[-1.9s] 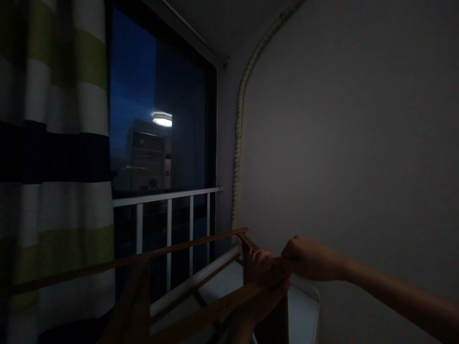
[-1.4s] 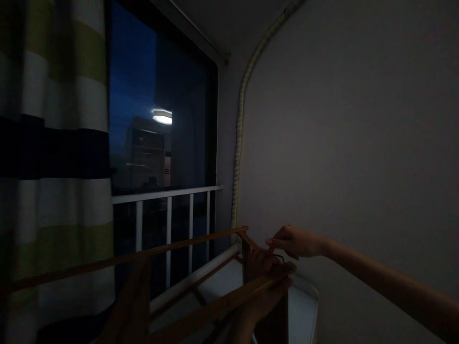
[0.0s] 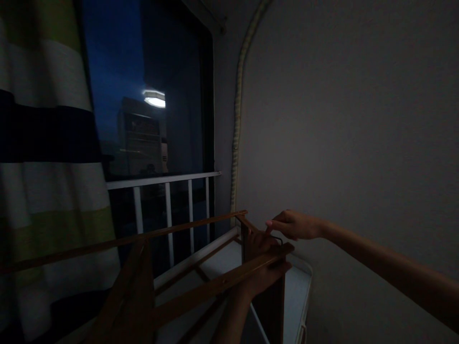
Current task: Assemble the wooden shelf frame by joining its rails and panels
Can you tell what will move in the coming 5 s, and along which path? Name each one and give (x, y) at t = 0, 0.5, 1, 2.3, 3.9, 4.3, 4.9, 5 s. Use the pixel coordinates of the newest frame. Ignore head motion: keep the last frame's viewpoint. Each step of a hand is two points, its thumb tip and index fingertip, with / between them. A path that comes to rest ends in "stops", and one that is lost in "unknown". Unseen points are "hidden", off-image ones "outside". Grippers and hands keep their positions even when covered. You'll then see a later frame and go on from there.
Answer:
small metal hex key: (277, 239) (289, 240) hidden hidden hidden hidden hidden hidden
left hand: (293, 266)/(281, 248) (292, 266)/(280, 249) (289, 265)/(283, 246) (288, 268)/(273, 239) (290, 268)/(278, 243) (293, 268)/(280, 244) (291, 267)/(275, 240) (292, 267)/(276, 241)
right hand: (266, 223)/(269, 238) (289, 230)/(295, 244) (268, 234)/(276, 249) (270, 244)/(275, 257) (266, 250)/(270, 244) (267, 235)/(263, 226) stops

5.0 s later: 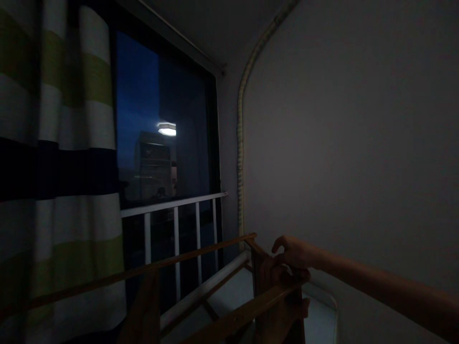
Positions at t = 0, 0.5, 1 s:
right hand: (277, 258)/(272, 251) (300, 267)/(277, 267) (293, 273)/(278, 270)

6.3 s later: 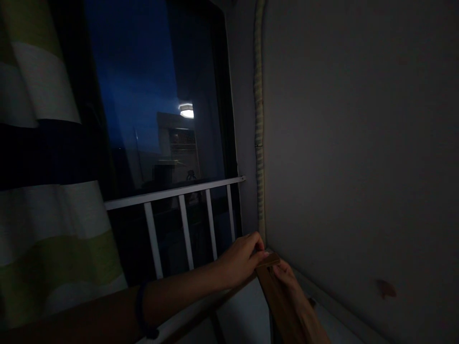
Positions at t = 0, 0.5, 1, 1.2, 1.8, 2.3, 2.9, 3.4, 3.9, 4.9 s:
left hand: (267, 252)/(264, 255) (268, 251)/(264, 255) (272, 251)/(265, 253) (274, 252)/(267, 254) (269, 258)/(264, 261) (269, 263)/(268, 261) (273, 268)/(274, 261) (281, 265)/(277, 264) (287, 264)/(291, 266) (287, 263)/(291, 266)

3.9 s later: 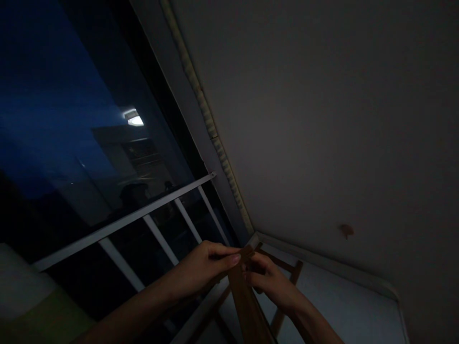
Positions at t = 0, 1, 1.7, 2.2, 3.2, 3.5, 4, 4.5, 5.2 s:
small metal hex key: hidden (250, 270) (248, 262) (245, 265) (244, 264) (244, 263) (242, 265) stops
left hand: (243, 259)/(253, 256) (242, 258)/(252, 256) (243, 260)/(252, 255) (239, 259)/(249, 252) (235, 259)/(245, 252) (234, 258)/(244, 252) (233, 260)/(242, 257) stops
right hand: (243, 278)/(235, 268) (245, 277)/(235, 272) (246, 276)/(245, 261) (248, 269)/(249, 259) (237, 277)/(240, 266) (236, 277)/(239, 265) (235, 278)/(236, 266) stops

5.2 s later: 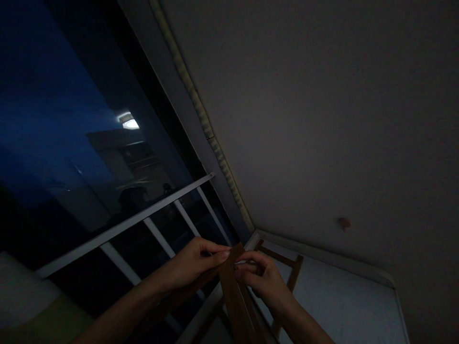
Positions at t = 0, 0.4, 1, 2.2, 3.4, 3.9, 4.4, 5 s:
left hand: (231, 258)/(240, 254) (231, 257)/(240, 252) (229, 257)/(239, 252) (230, 258)/(233, 266) (230, 269)/(229, 273) outside outside outside
right hand: (235, 273)/(236, 265) (234, 275)/(235, 264) (232, 267)/(230, 271) (233, 279)/(230, 273) unknown

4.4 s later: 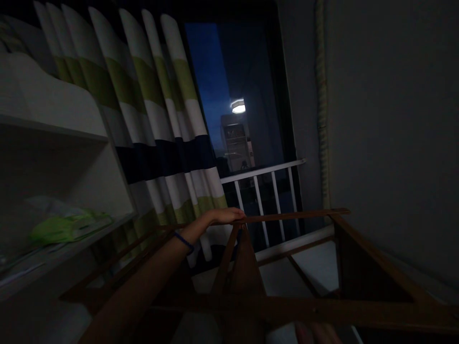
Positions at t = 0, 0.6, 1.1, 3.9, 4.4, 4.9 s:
left hand: (247, 218)/(245, 225) (244, 219)/(241, 225) (246, 219)/(246, 224) outside/(241, 320) unknown

